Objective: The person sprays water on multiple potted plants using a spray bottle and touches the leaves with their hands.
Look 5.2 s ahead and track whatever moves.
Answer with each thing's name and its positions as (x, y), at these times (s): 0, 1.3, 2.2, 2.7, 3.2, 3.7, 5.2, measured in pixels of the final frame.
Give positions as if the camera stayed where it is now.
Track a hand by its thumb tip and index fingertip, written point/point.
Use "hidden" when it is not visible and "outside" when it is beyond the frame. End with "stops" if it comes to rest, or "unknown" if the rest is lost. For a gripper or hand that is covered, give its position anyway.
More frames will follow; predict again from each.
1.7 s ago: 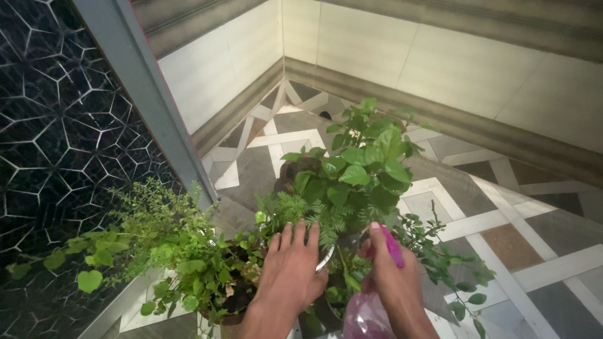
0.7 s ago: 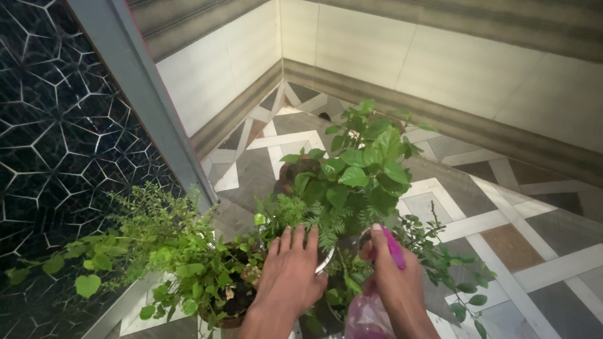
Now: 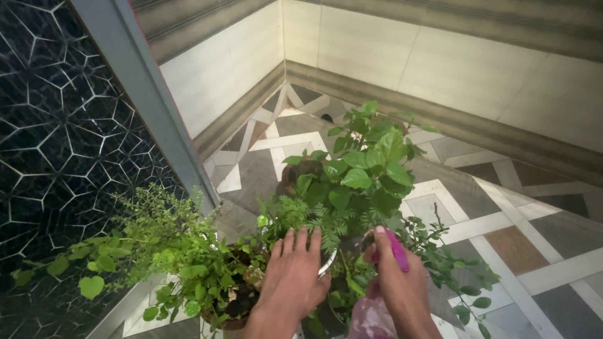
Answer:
left hand: (324, 278)/(312, 227) (321, 281)/(308, 229) (315, 287)/(303, 240) (313, 294)/(299, 246) (313, 296)/(299, 249) (314, 296)/(300, 248) (318, 298)/(305, 250)
right hand: (381, 228)/(370, 261) (373, 239)/(365, 275) (355, 267)/(348, 276) (356, 258)/(357, 256) (364, 261)/(357, 269) (360, 263)/(351, 274) (365, 263)/(358, 279)

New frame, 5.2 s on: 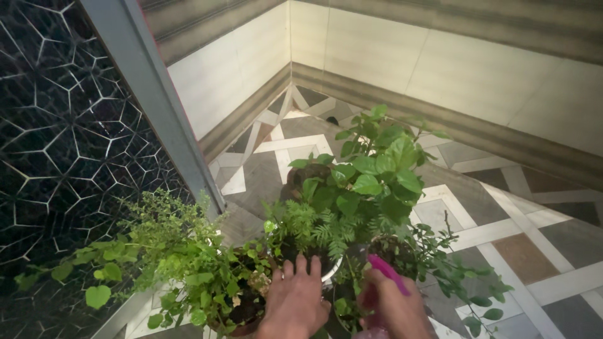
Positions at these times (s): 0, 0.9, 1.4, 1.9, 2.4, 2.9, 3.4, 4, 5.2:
left hand: (323, 308)/(310, 258) (330, 316)/(317, 262) (329, 316)/(317, 262) (330, 317)/(316, 264) (327, 318)/(317, 264) (328, 316)/(318, 264) (329, 320)/(317, 267) (326, 321)/(318, 272) (333, 330)/(321, 281)
right hand: (372, 272)/(365, 289) (362, 271)/(354, 282) (363, 272)/(355, 283) (371, 273)/(363, 284) (373, 265)/(365, 284) (368, 265)/(363, 284) (358, 272)/(355, 286) (346, 277)/(353, 282) (356, 274)/(365, 277)

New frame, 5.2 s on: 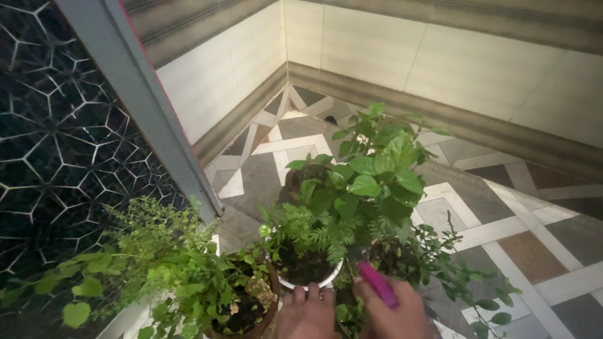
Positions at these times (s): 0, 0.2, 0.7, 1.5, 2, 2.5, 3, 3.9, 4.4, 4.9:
pink spray bottle: (377, 329) (385, 327) (403, 320) (399, 322) (388, 321) (385, 321) stops
left hand: outside/(323, 288) (334, 332)/(319, 282) (324, 328)/(308, 278) (330, 328)/(312, 268) (330, 330)/(315, 269) (330, 327)/(313, 267) (332, 331)/(313, 271) (330, 330)/(311, 268) (331, 327)/(313, 266) (330, 330)/(312, 271)
right hand: (359, 282)/(369, 284) (378, 273)/(376, 278) (400, 263)/(396, 261) (394, 267)/(385, 279) (380, 267)/(377, 264) (377, 267)/(369, 276) (370, 272)/(362, 282) stops

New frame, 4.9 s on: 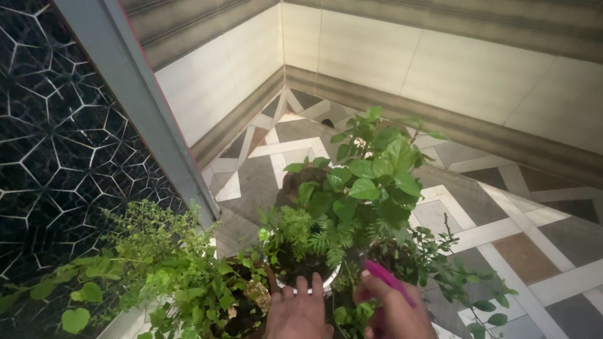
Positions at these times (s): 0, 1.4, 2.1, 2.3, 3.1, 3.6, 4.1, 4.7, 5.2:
right hand: (370, 275)/(362, 288) (373, 276)/(364, 286) (378, 270)/(369, 278) (376, 272)/(371, 282) (374, 273)/(373, 273) (376, 273)/(370, 288) (374, 280)/(368, 293) (372, 276)/(364, 290) (365, 276)/(361, 288)

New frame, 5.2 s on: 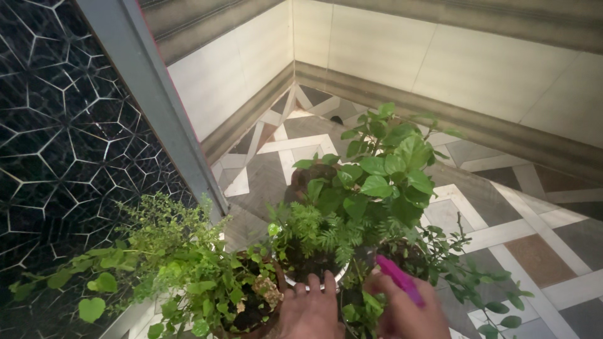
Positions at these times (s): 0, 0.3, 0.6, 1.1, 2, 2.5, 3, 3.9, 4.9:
pink spray bottle: (388, 324) (391, 326) (390, 326) (393, 323) (393, 323) (394, 322) (391, 322) (392, 320) (401, 307)
left hand: (338, 333)/(323, 271) (340, 334)/(324, 271) (334, 326)/(325, 268) (341, 333)/(325, 271) (341, 333)/(324, 271) (343, 332)/(324, 271) (342, 333)/(324, 271) (343, 332)/(325, 272) (378, 328)/(376, 295)
right hand: (378, 275)/(374, 287) (378, 272)/(377, 294) (378, 268)/(373, 290) (383, 263)/(381, 289) (385, 272)/(384, 286) (386, 266)/(379, 285) (380, 265)/(374, 295) (384, 269)/(380, 296) (391, 261)/(389, 256)

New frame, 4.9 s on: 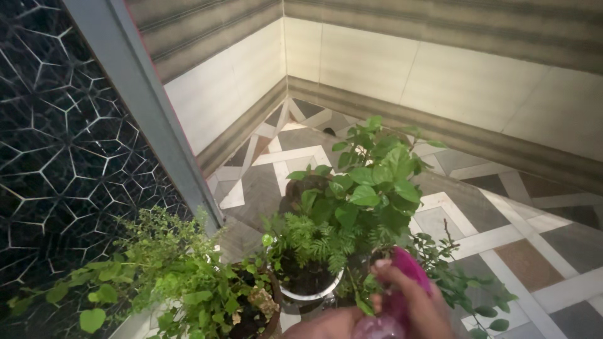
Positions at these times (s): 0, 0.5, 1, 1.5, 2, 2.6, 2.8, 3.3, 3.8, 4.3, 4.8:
pink spray bottle: (392, 315) (381, 309) (377, 310) (379, 308) (384, 305) (389, 301) (391, 302) (388, 307) (379, 316) (370, 323) (367, 327)
left hand: (371, 337)/(369, 305) (346, 318)/(337, 290) (328, 302)/(314, 255) (327, 308)/(313, 262) (337, 322)/(321, 257) (334, 326)/(316, 260) (338, 325)/(316, 262) (326, 302)/(318, 264) (321, 300)/(316, 268) (330, 308)/(318, 266) (337, 317)/(317, 267)
right hand: (380, 271)/(380, 266) (367, 299)/(382, 271) (359, 305)/(381, 273) (358, 302)/(382, 268) (365, 295)/(392, 267) (369, 288)/(401, 256) (371, 291)/(398, 272) (370, 301)/(395, 277) (362, 315)/(388, 281) (365, 317)/(373, 293) (369, 311)/(374, 286)

